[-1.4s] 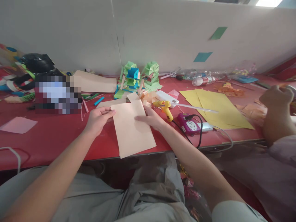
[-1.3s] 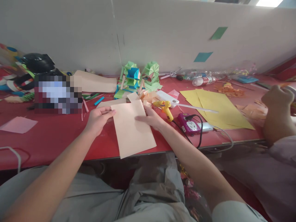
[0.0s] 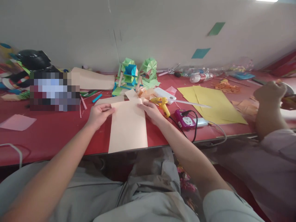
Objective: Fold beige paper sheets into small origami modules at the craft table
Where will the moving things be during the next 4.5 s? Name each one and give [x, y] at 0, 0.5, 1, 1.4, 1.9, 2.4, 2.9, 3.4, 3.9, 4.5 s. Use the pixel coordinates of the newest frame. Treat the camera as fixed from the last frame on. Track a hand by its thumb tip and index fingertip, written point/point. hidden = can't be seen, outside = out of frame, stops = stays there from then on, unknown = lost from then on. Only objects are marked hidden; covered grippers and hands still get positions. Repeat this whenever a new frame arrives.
beige paper sheet: [128, 125] [127, 126] [126, 127] [126, 127] [127, 126] [126, 121] [126, 118] [124, 114] [120, 109] [108, 101]
left hand: [117, 110]/[113, 107] [117, 111]/[113, 108] [117, 112]/[113, 109] [117, 112]/[112, 109] [116, 111]/[112, 108] [113, 109]/[110, 106] [110, 107]/[107, 105] [107, 105]/[104, 104] [102, 103]/[98, 105] [91, 100]/[85, 102]
right hand: [136, 105]/[138, 107] [139, 103]/[140, 106] [141, 101]/[141, 105] [141, 102]/[140, 104] [136, 104]/[145, 112] [136, 105]/[141, 112] [134, 108]/[140, 113] [135, 106]/[143, 112] [136, 106]/[142, 111] [141, 99]/[140, 106]

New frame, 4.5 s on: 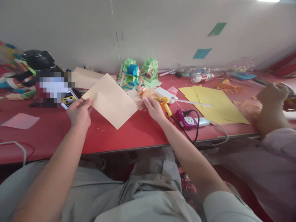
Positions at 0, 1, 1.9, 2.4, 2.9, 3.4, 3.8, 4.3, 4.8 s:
beige paper sheet: [110, 101] [122, 114] [120, 114] [120, 115] [116, 114] [121, 118] [130, 114] [141, 101] [127, 102]
left hand: [93, 99]/[88, 101] [104, 106]/[101, 92] [109, 98]/[113, 101] [108, 99]/[113, 101] [101, 97]/[104, 99] [115, 101]/[118, 103] [109, 105]/[110, 105] [112, 106]/[113, 109] [109, 98]/[108, 94]
right hand: [144, 98]/[142, 105] [143, 101]/[141, 103] [134, 100]/[131, 97] [133, 102]/[137, 108] [134, 96]/[138, 102] [130, 100]/[137, 110] [146, 98]/[153, 107] [162, 92]/[162, 92] [151, 103]/[156, 98]

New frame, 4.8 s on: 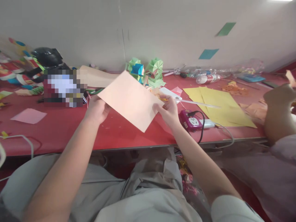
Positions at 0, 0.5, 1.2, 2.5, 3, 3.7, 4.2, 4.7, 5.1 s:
beige paper sheet: [132, 101] [131, 96] [127, 121] [126, 123] [126, 123] [126, 123] [125, 120] stops
left hand: [115, 96]/[113, 93] [126, 99]/[122, 94] [110, 105]/[108, 100] [125, 110]/[126, 104] unknown
right hand: [156, 103]/[161, 97] [150, 107]/[156, 100] [144, 108]/[142, 105] [150, 108]/[151, 111] [151, 109]/[151, 111] [151, 110]/[151, 112] [148, 109]/[152, 114] [149, 111]/[151, 114] [149, 112]/[150, 114]

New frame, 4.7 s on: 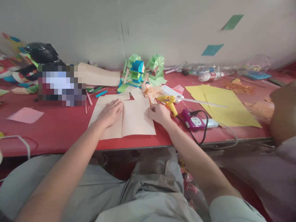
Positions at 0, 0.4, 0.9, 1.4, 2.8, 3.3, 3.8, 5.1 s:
beige paper sheet: [123, 118] [123, 118] [123, 118] [124, 118] [126, 114] [137, 111] [139, 108] [142, 110]
right hand: [149, 110]/[151, 113] [150, 111]/[150, 114] [147, 108]/[152, 113] [149, 111]/[151, 114] [145, 110]/[153, 114] [148, 112]/[154, 115] [149, 115]/[154, 116] [151, 118]/[160, 117]

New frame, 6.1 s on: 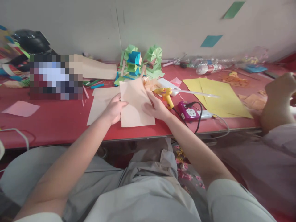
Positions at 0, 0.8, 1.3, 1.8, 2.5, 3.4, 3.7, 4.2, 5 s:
beige paper sheet: [137, 104] [135, 95] [135, 98] [138, 105] [140, 79] [139, 102] [138, 105] [139, 106] [140, 108]
left hand: [131, 98]/[131, 93] [121, 84]/[128, 89] [128, 96]/[124, 89] [132, 100]/[127, 90] [126, 90]/[122, 88] [132, 96]/[128, 94] [129, 94]/[122, 90] stops
right hand: [142, 106]/[138, 92] [145, 99]/[141, 99] [141, 103]/[142, 101] [141, 101]/[141, 98] [151, 92]/[149, 90] [144, 98]/[144, 95] [140, 101]/[141, 100] [142, 100]/[142, 95] [143, 97]/[143, 97]

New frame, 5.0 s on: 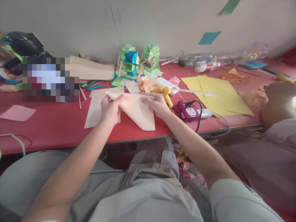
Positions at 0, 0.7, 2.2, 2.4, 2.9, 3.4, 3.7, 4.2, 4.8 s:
left hand: [127, 95]/[119, 93] [128, 94]/[121, 93] [121, 92]/[114, 94] [118, 90]/[113, 94] [114, 91]/[110, 92] [115, 89]/[114, 92] [124, 97]/[120, 95] [114, 88]/[113, 94] [130, 97]/[126, 99]
right hand: [141, 98]/[141, 98] [140, 98]/[142, 98] [141, 96]/[142, 97] [142, 96]/[143, 97] [143, 96]/[144, 98] [143, 96]/[144, 97] [144, 96]/[144, 97] [143, 96]/[143, 97] [146, 94]/[146, 94]

